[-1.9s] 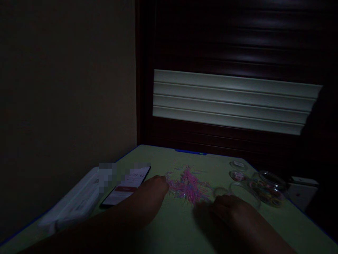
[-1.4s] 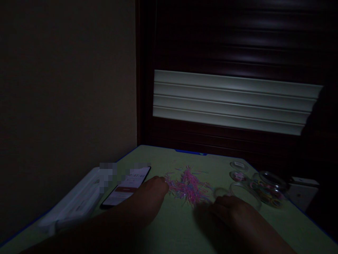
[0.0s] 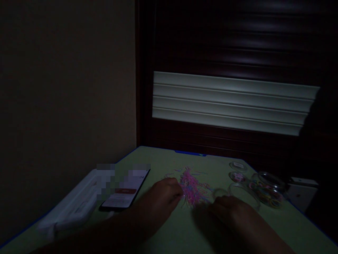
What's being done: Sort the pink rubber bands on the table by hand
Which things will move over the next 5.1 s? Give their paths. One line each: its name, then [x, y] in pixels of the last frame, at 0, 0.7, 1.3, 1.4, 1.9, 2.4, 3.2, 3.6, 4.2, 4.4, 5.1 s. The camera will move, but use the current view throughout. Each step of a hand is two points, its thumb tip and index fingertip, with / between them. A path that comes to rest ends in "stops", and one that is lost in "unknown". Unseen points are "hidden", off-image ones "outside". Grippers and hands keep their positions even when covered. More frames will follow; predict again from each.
pink rubber band: hidden [200, 211] [201, 214] [201, 214] [213, 200] [241, 186] hidden hidden hidden hidden hidden
left hand: [181, 197]/[183, 205] [200, 221]/[198, 218] [200, 227]/[199, 221] [201, 226]/[199, 220] [200, 221]/[199, 221] [198, 221]/[198, 221] [199, 222]/[199, 222] [199, 221]/[198, 222] [191, 213]/[193, 215] [176, 195]/[178, 200] [168, 201]/[179, 204]
right hand: [218, 217]/[213, 221] [215, 215]/[207, 217] [213, 219]/[206, 225] [215, 219]/[205, 223] [228, 207]/[217, 208] [251, 194]/[239, 182] [253, 195]/[241, 193] [240, 192]/[231, 192] [220, 218]/[213, 224] [215, 216]/[212, 223] [216, 216]/[212, 223]

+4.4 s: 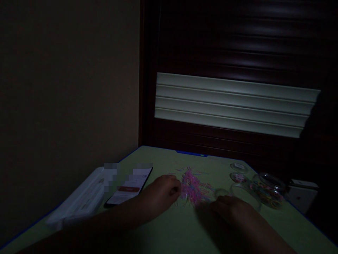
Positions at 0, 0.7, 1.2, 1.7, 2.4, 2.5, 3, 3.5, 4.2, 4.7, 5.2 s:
pink rubber band: hidden hidden hidden hidden [194, 206] [195, 207] [196, 206] [198, 210] [199, 209] [205, 205] [241, 185]
left hand: [178, 194]/[180, 199] [171, 199]/[181, 203] [171, 201]/[179, 206] [174, 200]/[179, 206] [192, 210]/[196, 213] [193, 211]/[195, 212] [194, 214]/[196, 213] [193, 218]/[197, 218] stops
right hand: [217, 215]/[214, 222] [217, 215]/[213, 222] [217, 215]/[214, 223] [216, 216]/[215, 223] [222, 217]/[215, 221] [221, 217]/[215, 221] [210, 217]/[201, 213] [211, 218]/[204, 221] [212, 221]/[203, 222] [219, 219]/[207, 215] [251, 195]/[238, 184]

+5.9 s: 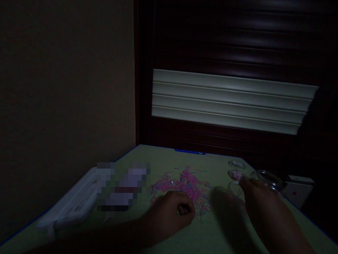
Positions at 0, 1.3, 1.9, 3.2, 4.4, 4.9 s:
left hand: [191, 217]/[195, 219] [182, 204]/[185, 212] [156, 197]/[156, 203] [166, 192]/[164, 201] [196, 210]/[196, 211] [196, 211]/[197, 211]
right hand: [250, 190]/[237, 182] [216, 213]/[209, 218] [218, 216]/[209, 218] [213, 213]/[208, 217] [212, 212]/[205, 213] [212, 214]/[203, 215]

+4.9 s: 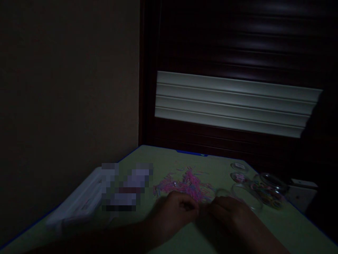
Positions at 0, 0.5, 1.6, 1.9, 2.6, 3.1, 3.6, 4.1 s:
pink rubber band: [202, 207] [208, 205] [244, 188] hidden hidden hidden hidden hidden
left hand: [199, 213]/[200, 213] [200, 214]/[200, 214] [198, 213]/[197, 214] [199, 214]/[198, 214] [177, 189]/[179, 198] [161, 198]/[164, 202] [163, 198]/[163, 204] [167, 193]/[172, 198]
right hand: [216, 217]/[206, 218] [221, 211]/[213, 214] [259, 199]/[245, 196] [257, 197]/[243, 191] [222, 213]/[215, 218] [221, 217]/[215, 220] [218, 214]/[214, 220] [219, 214]/[214, 219]

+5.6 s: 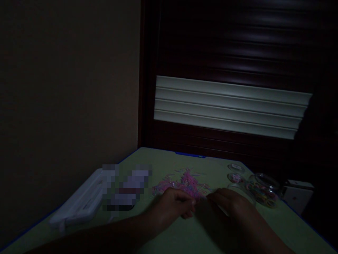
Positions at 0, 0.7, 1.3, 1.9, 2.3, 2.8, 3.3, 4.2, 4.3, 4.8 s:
pink rubber band: [194, 202] [199, 206] [211, 195] [240, 182] [239, 184] hidden hidden hidden hidden hidden
left hand: [198, 203]/[196, 212] [198, 211]/[199, 219] [199, 209]/[200, 217] [197, 208]/[197, 214] [196, 208]/[196, 214] [198, 209]/[197, 215] [191, 204]/[193, 211] [155, 201]/[161, 200] [153, 202]/[161, 201] [156, 200]/[158, 204]
right hand: [215, 205]/[211, 211] [212, 212]/[203, 212] [226, 201]/[212, 198] [249, 189]/[238, 181] [250, 190]/[238, 182] [243, 188]/[232, 180] [219, 211]/[212, 214] [216, 212]/[211, 217] stops

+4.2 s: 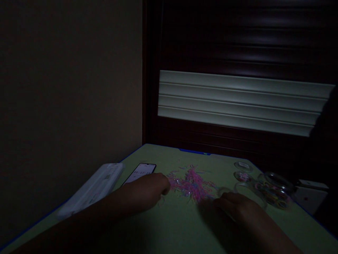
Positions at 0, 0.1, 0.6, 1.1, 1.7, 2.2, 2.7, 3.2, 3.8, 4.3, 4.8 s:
pink rubber band: hidden hidden hidden [182, 201] [200, 201] [198, 197] [198, 197] [200, 202] [202, 203] [251, 176] [244, 182]
left hand: [159, 197]/[165, 197] [157, 199]/[165, 197] [160, 196]/[163, 201] [181, 200]/[184, 202] [204, 203]/[200, 203] [201, 196]/[198, 198] [202, 197]/[198, 199] [202, 203]/[199, 204] [202, 207]/[200, 207] [201, 207]/[199, 209] [201, 208]/[199, 210]
right hand: [222, 211]/[216, 216] [222, 213]/[215, 215] [222, 212]/[216, 217] [224, 214]/[218, 219] [223, 209]/[217, 213] [215, 197]/[206, 191] [211, 213]/[204, 197] [211, 211]/[203, 205] [220, 209]/[209, 202] [262, 187]/[250, 180] [261, 194]/[242, 180]

